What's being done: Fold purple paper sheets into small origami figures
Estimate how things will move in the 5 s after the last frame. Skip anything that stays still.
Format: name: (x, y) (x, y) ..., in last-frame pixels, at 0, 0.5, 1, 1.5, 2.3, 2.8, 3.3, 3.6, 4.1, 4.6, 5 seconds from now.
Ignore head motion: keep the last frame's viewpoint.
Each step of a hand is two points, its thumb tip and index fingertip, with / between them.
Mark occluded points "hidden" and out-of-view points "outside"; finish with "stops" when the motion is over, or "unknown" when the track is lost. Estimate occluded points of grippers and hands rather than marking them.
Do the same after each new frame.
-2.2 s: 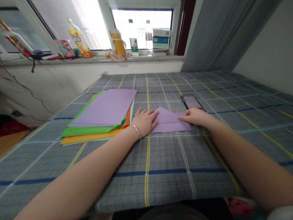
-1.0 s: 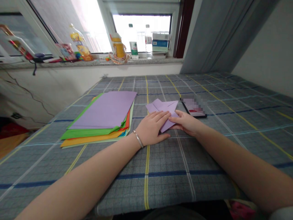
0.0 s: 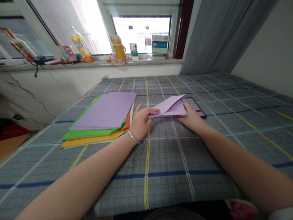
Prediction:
folded purple origami paper: (168, 108) (168, 109) (164, 116) (164, 123) (162, 123) (163, 121) (162, 119) (162, 118) (161, 118) (165, 118) (169, 119)
left hand: (150, 117)/(156, 115) (151, 111)/(151, 111) (147, 113)/(147, 108) (149, 117)/(151, 116) (161, 137)/(164, 123) (160, 132)/(161, 128) (157, 120)/(154, 120) (156, 119)/(153, 119) (156, 119)/(153, 119) (163, 124)/(166, 119) (166, 129)/(169, 119)
right hand: (174, 116)/(175, 106) (182, 107)/(180, 107) (178, 112)/(178, 109) (179, 118)/(179, 118) (168, 135)/(164, 124) (173, 129)/(169, 129) (168, 119)/(170, 120) (167, 118)/(169, 118) (167, 118)/(169, 118) (167, 118)/(169, 118) (176, 118)/(175, 114)

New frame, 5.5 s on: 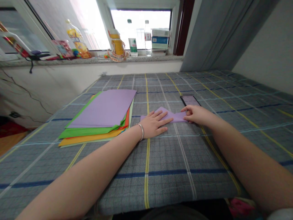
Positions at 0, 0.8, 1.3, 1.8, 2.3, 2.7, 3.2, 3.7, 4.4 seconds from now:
folded purple origami paper: (168, 116) (168, 115) (168, 115) (168, 115) (168, 114) (165, 118) (159, 117) (159, 119) (163, 116)
right hand: (185, 118)/(181, 113) (179, 119)/(180, 118) (181, 122)/(186, 120) (184, 124)/(191, 125) (188, 120)/(192, 123) (168, 118)/(166, 114) (166, 120)/(165, 115) (166, 119)/(166, 116) (168, 118)/(167, 117)

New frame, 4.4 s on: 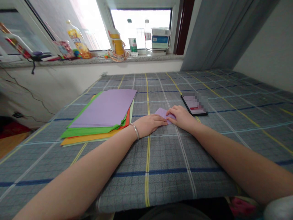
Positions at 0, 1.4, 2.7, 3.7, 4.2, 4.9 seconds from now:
right hand: (168, 118)/(167, 116) (168, 118)/(167, 116) (176, 118)/(172, 119) (193, 121)/(196, 125) (172, 124)/(171, 122) (167, 117)/(167, 118)

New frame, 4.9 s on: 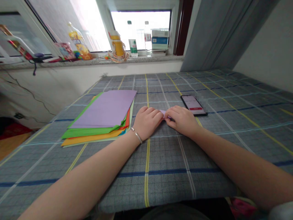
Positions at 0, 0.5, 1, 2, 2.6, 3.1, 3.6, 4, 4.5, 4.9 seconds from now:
folded purple origami paper: (164, 114) (164, 114) (159, 108) (161, 112) (164, 110) (167, 104) (162, 110) (161, 98) (168, 114) (170, 115)
left hand: (163, 118)/(161, 118) (162, 118)/(159, 118) (149, 110)/(148, 111) (160, 116)/(157, 117) (149, 110)/(148, 113) (142, 105)/(143, 106) (149, 112)/(146, 104) (145, 109)/(143, 109) (151, 124)/(155, 123) (154, 126)/(157, 124)
right hand: (167, 118)/(167, 119) (167, 117)/(169, 119) (178, 111)/(179, 113) (165, 118)/(160, 113) (175, 112)/(169, 107) (179, 108)/(174, 103) (173, 116)/(168, 108) (177, 115)/(172, 102) (176, 120)/(176, 117) (180, 113)/(179, 114)

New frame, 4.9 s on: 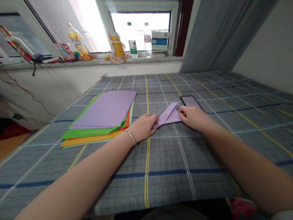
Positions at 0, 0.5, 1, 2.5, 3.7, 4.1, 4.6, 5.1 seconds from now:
folded purple origami paper: (170, 116) (171, 119) (169, 120) (164, 118) (169, 115) (168, 113) (168, 113) (166, 114)
left hand: (154, 127)/(157, 125) (158, 129)/(163, 126) (163, 129)/(162, 122) (154, 132)/(153, 129) (155, 131)/(151, 130) (153, 129)/(157, 119) (156, 133)/(160, 133) (151, 135)/(155, 136)
right hand: (180, 113)/(179, 115) (177, 118)/(177, 116) (174, 122)/(169, 115) (165, 135)/(161, 129) (160, 129)/(163, 130) (164, 127)/(161, 128) (164, 127)/(161, 128) (163, 128)/(160, 131)

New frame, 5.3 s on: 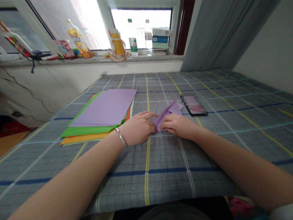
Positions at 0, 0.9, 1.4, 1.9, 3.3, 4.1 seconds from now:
folded purple origami paper: (165, 114) (165, 116) (169, 118) (172, 117) (173, 119) (161, 109)
left hand: (151, 133)/(154, 135) (152, 133)/(153, 134) (157, 132)/(155, 133) (162, 128)/(170, 123) (165, 132)/(166, 124) (155, 119)/(157, 104)
right hand: (165, 129)/(161, 131) (170, 131)/(165, 133) (178, 114)/(175, 115) (175, 119)/(172, 118) (179, 110)/(181, 110) (169, 116)/(168, 109)

